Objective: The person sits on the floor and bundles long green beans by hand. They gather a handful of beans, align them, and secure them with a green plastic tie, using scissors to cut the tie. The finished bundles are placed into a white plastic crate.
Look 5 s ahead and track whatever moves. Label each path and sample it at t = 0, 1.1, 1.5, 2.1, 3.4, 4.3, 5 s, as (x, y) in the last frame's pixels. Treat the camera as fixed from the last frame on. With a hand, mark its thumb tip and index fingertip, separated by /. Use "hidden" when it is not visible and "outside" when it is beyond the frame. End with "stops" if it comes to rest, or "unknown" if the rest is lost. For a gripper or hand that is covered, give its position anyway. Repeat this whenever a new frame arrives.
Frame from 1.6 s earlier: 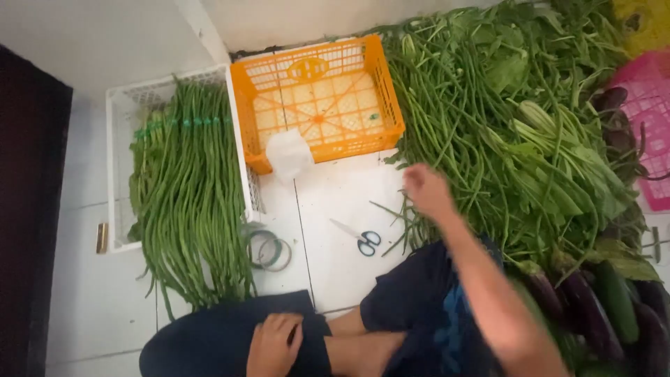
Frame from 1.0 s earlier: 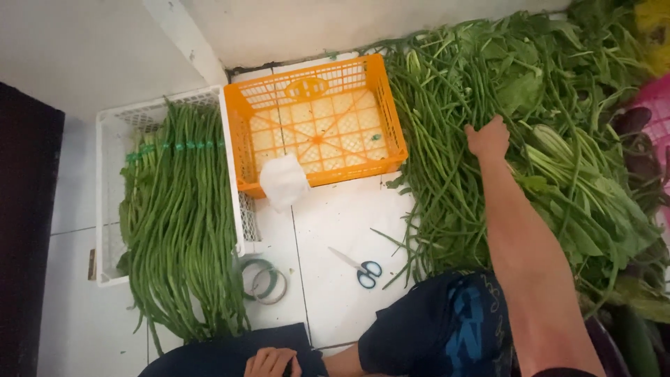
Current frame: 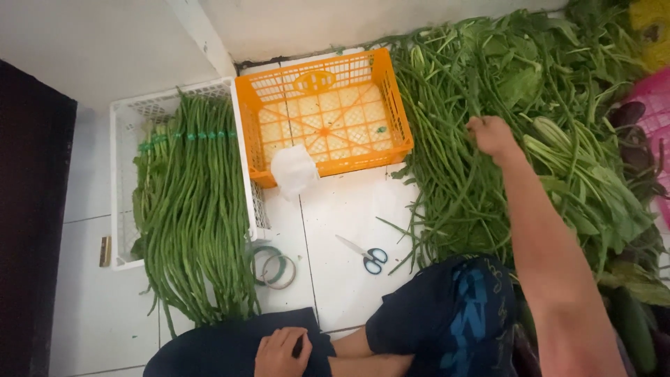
handful of long green beans: (482, 134) (408, 287) (396, 316) (367, 355) (407, 374) (408, 340) (412, 338)
left hand: (302, 341)/(303, 333) (338, 265)/(360, 247) (309, 266)/(345, 248) (305, 274)/(319, 290) (331, 278)/(341, 297) (346, 273)/(355, 261) (348, 275)/(354, 269)
right hand: (473, 123)/(470, 131) (390, 274)/(384, 279) (384, 308)/(382, 305) (345, 358)/(355, 338) outside (372, 292)/(372, 284) (381, 278)/(380, 282)

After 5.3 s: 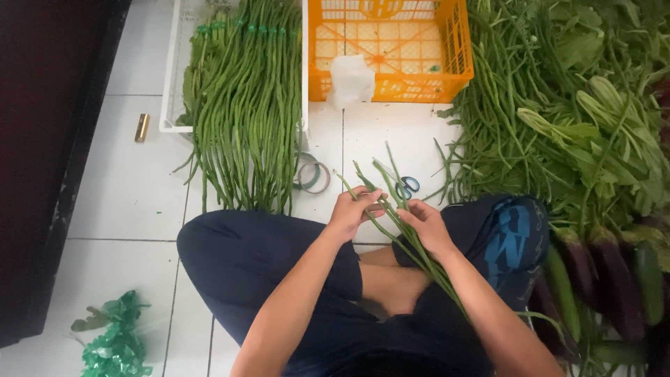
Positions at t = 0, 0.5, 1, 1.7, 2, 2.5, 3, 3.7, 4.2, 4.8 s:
left hand: (379, 192)/(380, 192) (381, 194)/(379, 192) (379, 192)/(375, 190) (378, 191)/(377, 188) (382, 194)/(380, 189) (382, 194)/(380, 190) (357, 181)/(359, 189) (361, 185)/(374, 172) (361, 188)/(374, 173) (366, 188)/(374, 175)
right hand: (398, 209)/(399, 212) (400, 210)/(399, 209) (396, 211)/(396, 210) (396, 212)/(394, 210) (392, 215)/(396, 212) (392, 213)/(397, 213) (443, 198)/(429, 195) (423, 213)/(418, 195) (419, 215)/(414, 198) (411, 222)/(403, 205)

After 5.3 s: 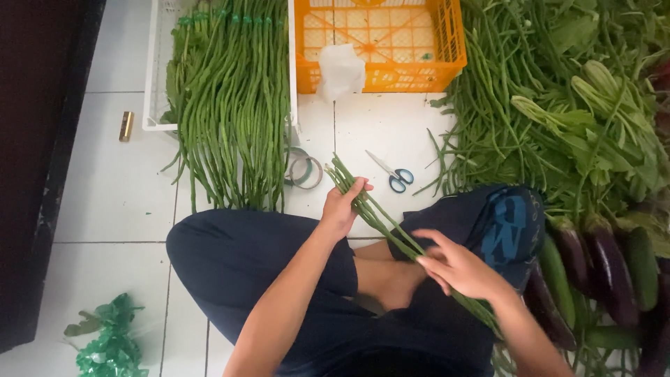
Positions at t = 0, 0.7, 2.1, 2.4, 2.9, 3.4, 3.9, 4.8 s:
handful of long green beans: (421, 257) (427, 263) (402, 258) (404, 258) (413, 261) (411, 254) (414, 267) (423, 263)
single long green bean: hidden hidden (538, 89) (549, 79) (564, 54) (422, 254) (453, 256) hidden
left hand: (361, 179)/(366, 179) (359, 182)/(366, 183) (350, 191)/(355, 189) (351, 190)/(357, 189) (355, 184)/(362, 183) (348, 179)/(364, 177) (357, 186)/(364, 193) (365, 188)/(378, 173)
right hand: (426, 260)/(415, 236) (513, 354)/(522, 368) (537, 107)/(541, 112) (553, 85)/(553, 80) (564, 69)/(566, 51) (433, 271)/(423, 250) (460, 270)/(451, 250) (467, 278)/(472, 267)

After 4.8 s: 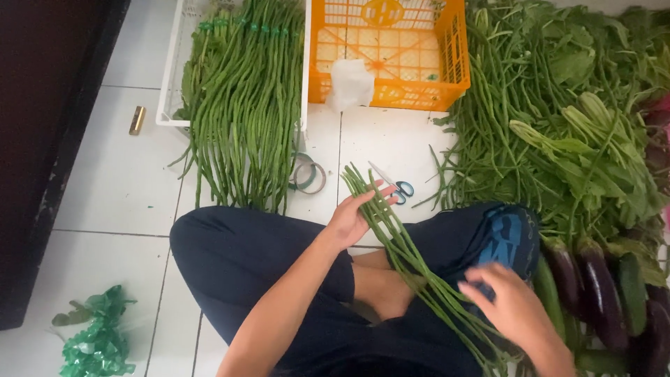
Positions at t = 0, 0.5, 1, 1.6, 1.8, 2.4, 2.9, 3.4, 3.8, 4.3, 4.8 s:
handful of long green beans: (421, 272) (424, 268) (422, 266) (421, 265) (420, 264) (411, 266) (405, 267) stops
left hand: (370, 194)/(382, 181) (380, 200)/(387, 189) (380, 198)/(383, 191) (374, 186)/(380, 186) (371, 180)/(380, 178) (362, 174)/(380, 173) (358, 176)/(375, 172) (362, 174)/(378, 170) (370, 175)/(384, 177) (362, 174)/(373, 173) (360, 176)/(378, 179)
right hand: (463, 290)/(468, 281) (396, 216)/(395, 221) (396, 209)/(397, 215) (399, 208)/(394, 216) (399, 209)/(394, 214) (384, 207)/(385, 192) (377, 214)/(382, 205) (375, 213)/(386, 201) (383, 207)/(389, 203) (388, 211)/(395, 205) (381, 204)/(388, 203)

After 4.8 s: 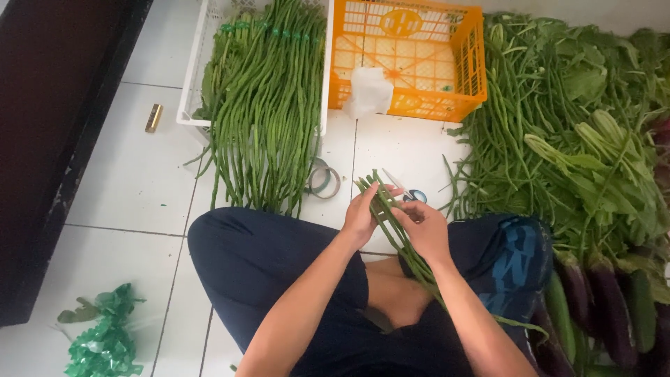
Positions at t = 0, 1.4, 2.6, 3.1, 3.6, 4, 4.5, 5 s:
handful of long green beans: (421, 268) (433, 266) (482, 279) (473, 278) stops
green tape roll: (325, 182) (325, 182) (325, 182) (338, 178) (395, 196) (390, 197) (384, 190) (384, 190)
left hand: (374, 182)/(392, 186) (358, 169)/(359, 194) (399, 197)/(389, 220) (339, 189)/(341, 186) (389, 215)/(390, 209) (388, 219)/(392, 197) (387, 211)/(390, 194) (387, 211)/(391, 194)
right hand: (394, 211)/(400, 210) (415, 290)/(432, 299) (486, 280)/(509, 268) (482, 265)/(497, 261) (411, 220)/(417, 186) (395, 202)/(398, 183) (392, 197)/(394, 185) (396, 190)/(398, 187)

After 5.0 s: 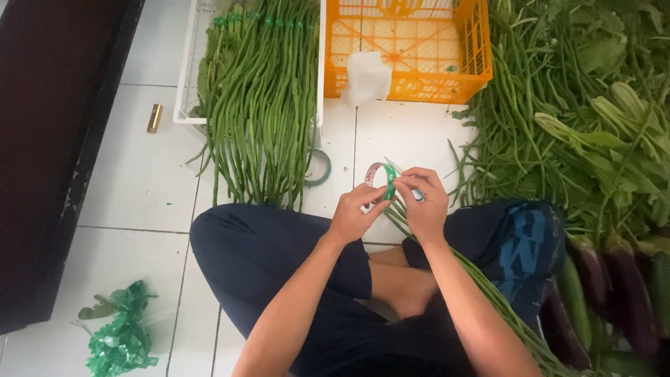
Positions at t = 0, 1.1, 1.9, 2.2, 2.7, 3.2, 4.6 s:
green tape roll: (381, 182) (381, 172) (375, 170) (377, 170) (393, 180) (391, 181) (375, 192)
left hand: (387, 203)/(390, 185) (384, 193)/(387, 178) (378, 191)/(381, 176) (379, 187)/(381, 182) (392, 204)/(396, 195) (391, 198)/(395, 192) (386, 196)/(383, 177)
right hand: (395, 181)/(397, 178) (396, 186)/(403, 176) (386, 188)/(389, 192) (386, 185)/(388, 190) (408, 165)/(405, 162) (403, 168)/(404, 164) (390, 156)/(394, 151)

